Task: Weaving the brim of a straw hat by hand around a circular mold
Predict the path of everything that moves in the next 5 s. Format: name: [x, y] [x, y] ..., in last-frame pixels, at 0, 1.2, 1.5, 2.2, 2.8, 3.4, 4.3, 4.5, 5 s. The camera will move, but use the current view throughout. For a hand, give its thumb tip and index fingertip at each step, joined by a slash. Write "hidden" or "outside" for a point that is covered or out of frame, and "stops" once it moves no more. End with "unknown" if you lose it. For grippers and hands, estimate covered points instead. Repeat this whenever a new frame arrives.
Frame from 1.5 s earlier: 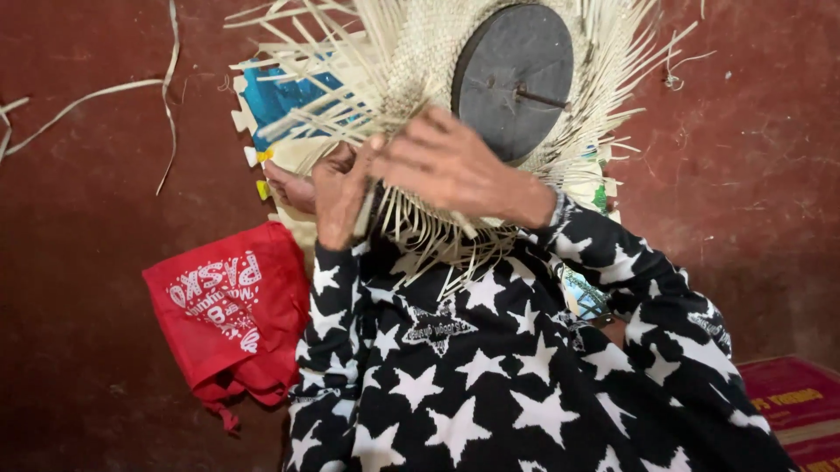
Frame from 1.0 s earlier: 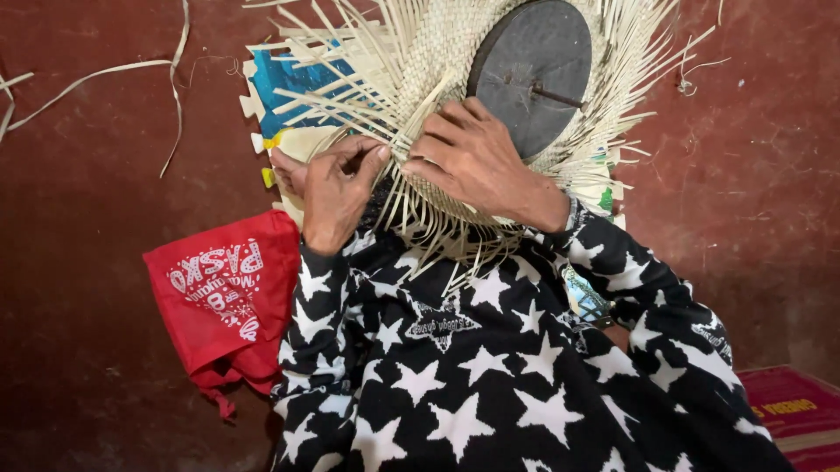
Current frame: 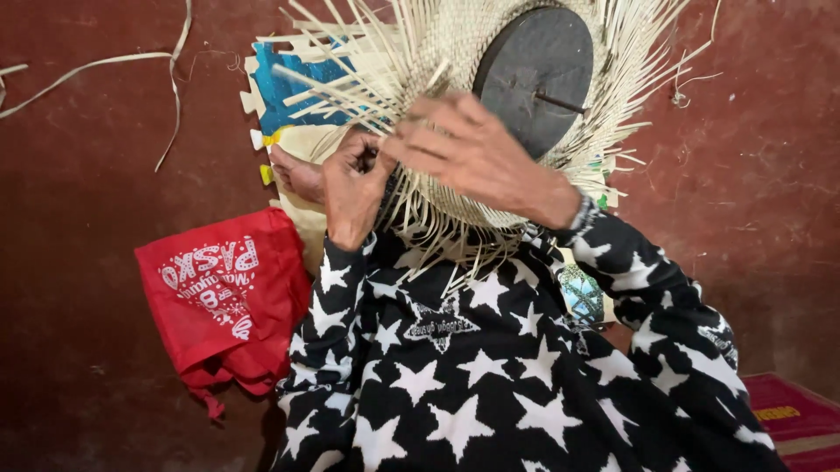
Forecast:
left hand: [394, 150]/[393, 152] [401, 140]/[403, 151] [405, 145]/[402, 158] [401, 145]/[401, 148] [401, 145]/[394, 145] [392, 144]/[390, 141] [403, 137]/[411, 154] [399, 139]/[404, 128] [405, 139]/[392, 134]
right hand: [425, 151]/[384, 135] [429, 144]/[407, 143] [399, 116]/[390, 115] [402, 126]/[407, 124] [402, 130]/[399, 121] [413, 158]/[411, 155] [436, 145]/[414, 140] [424, 129]/[401, 120] [411, 134]/[415, 135]

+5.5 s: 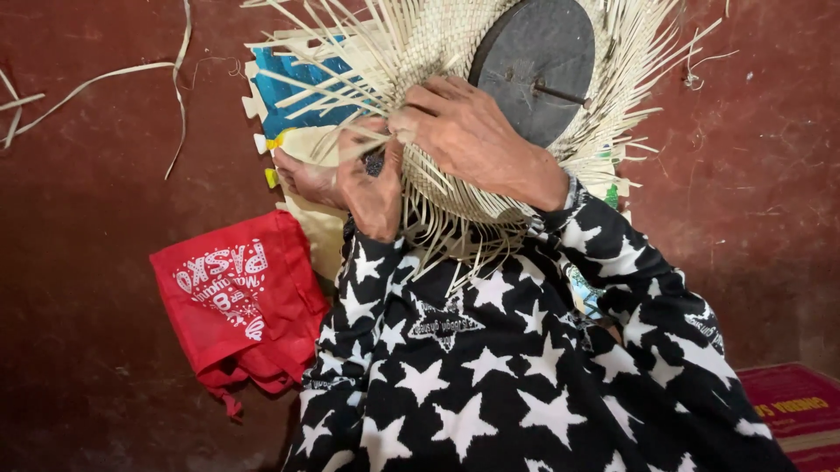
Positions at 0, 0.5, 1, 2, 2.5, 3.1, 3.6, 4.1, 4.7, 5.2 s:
left hand: [401, 141]/[383, 128] [398, 144]/[394, 140] [382, 136]/[379, 143] [388, 140]/[387, 143] [384, 148]/[387, 134] [386, 135]/[389, 129] [392, 128]/[398, 128] [396, 136]/[393, 122] [375, 118]/[386, 142] [388, 151]/[389, 141]
right hand: [410, 128]/[407, 125] [376, 195]/[369, 196] [414, 196]/[411, 152] [413, 93]/[415, 100] [408, 123]/[368, 102] [396, 113]/[385, 118] [421, 134]/[400, 129] [397, 114]/[387, 97] [405, 159]/[398, 151] [407, 158]/[399, 147]

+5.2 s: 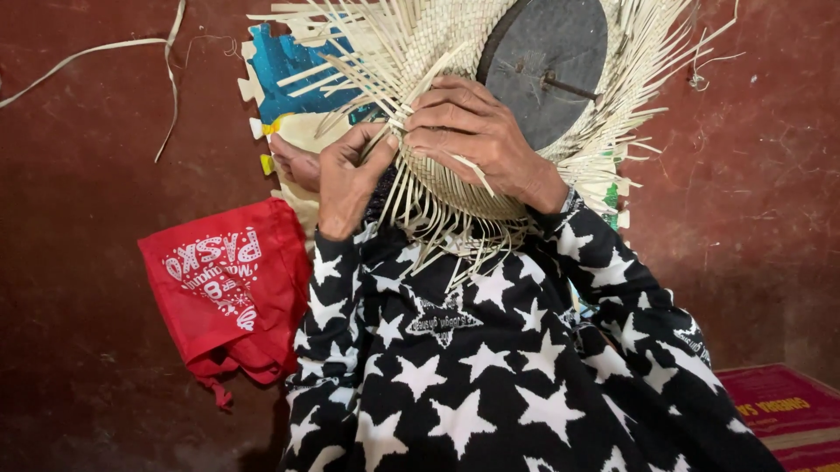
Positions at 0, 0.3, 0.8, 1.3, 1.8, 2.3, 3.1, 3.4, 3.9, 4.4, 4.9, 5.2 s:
left hand: [393, 144]/[395, 133] [390, 136]/[393, 134] [390, 137]/[392, 127] [388, 151]/[398, 135] [403, 128]/[395, 144] [403, 118]/[399, 121] [412, 123]/[400, 122] [406, 120]/[405, 123] [397, 116]/[390, 129] [377, 113]/[387, 129] [394, 123]/[395, 122] [389, 118]/[389, 124]
right hand: [415, 152]/[408, 140] [409, 150]/[405, 144] [408, 151]/[403, 145] [410, 149]/[405, 143] [409, 164]/[412, 155] [482, 244]/[451, 190] [422, 117]/[420, 109] [416, 120]/[400, 126] [413, 147]/[411, 142] [409, 137]/[417, 133] [413, 95]/[425, 97] [483, 55]/[446, 37]

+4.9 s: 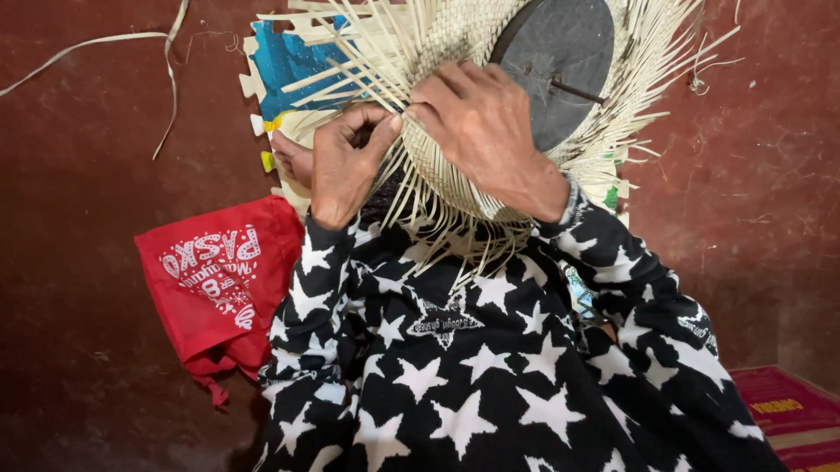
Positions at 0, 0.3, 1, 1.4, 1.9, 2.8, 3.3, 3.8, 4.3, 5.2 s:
left hand: [397, 126]/[397, 124] [392, 120]/[392, 126] [394, 121]/[400, 113] [402, 127]/[404, 110] [403, 117]/[409, 112] [400, 114]/[404, 108] [403, 114]/[383, 117] [398, 102]/[385, 122] [396, 113]/[388, 117] [386, 127]/[384, 122]
right hand: [416, 97]/[428, 100] [488, 58]/[451, 40] [428, 118]/[403, 112] [409, 85]/[403, 90] [420, 107]/[407, 106] [434, 118]/[422, 113] [421, 105]/[414, 100] [405, 129]/[402, 126] [408, 137]/[430, 124] [409, 101]/[417, 100]

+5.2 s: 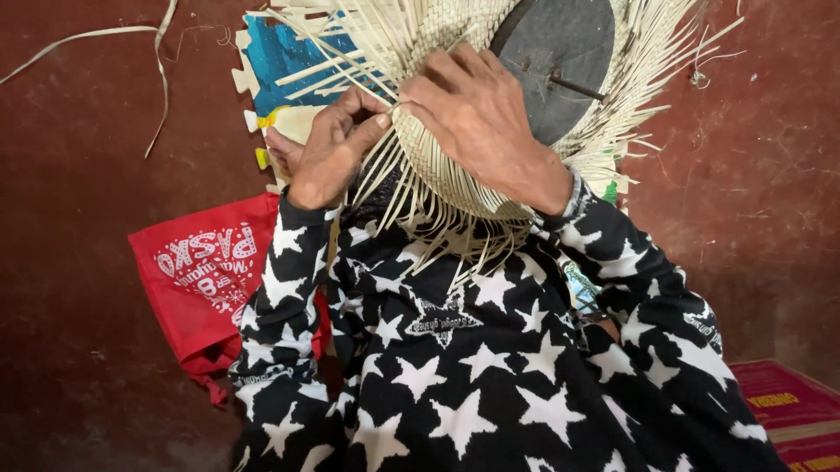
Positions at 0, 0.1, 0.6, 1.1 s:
left hand: [386, 125]/[384, 120] [387, 124]/[388, 122] [390, 112]/[380, 121] [384, 115]/[388, 99]
right hand: [410, 98]/[417, 97] [408, 94]/[415, 93] [425, 60]/[430, 71] [394, 109]/[363, 81]

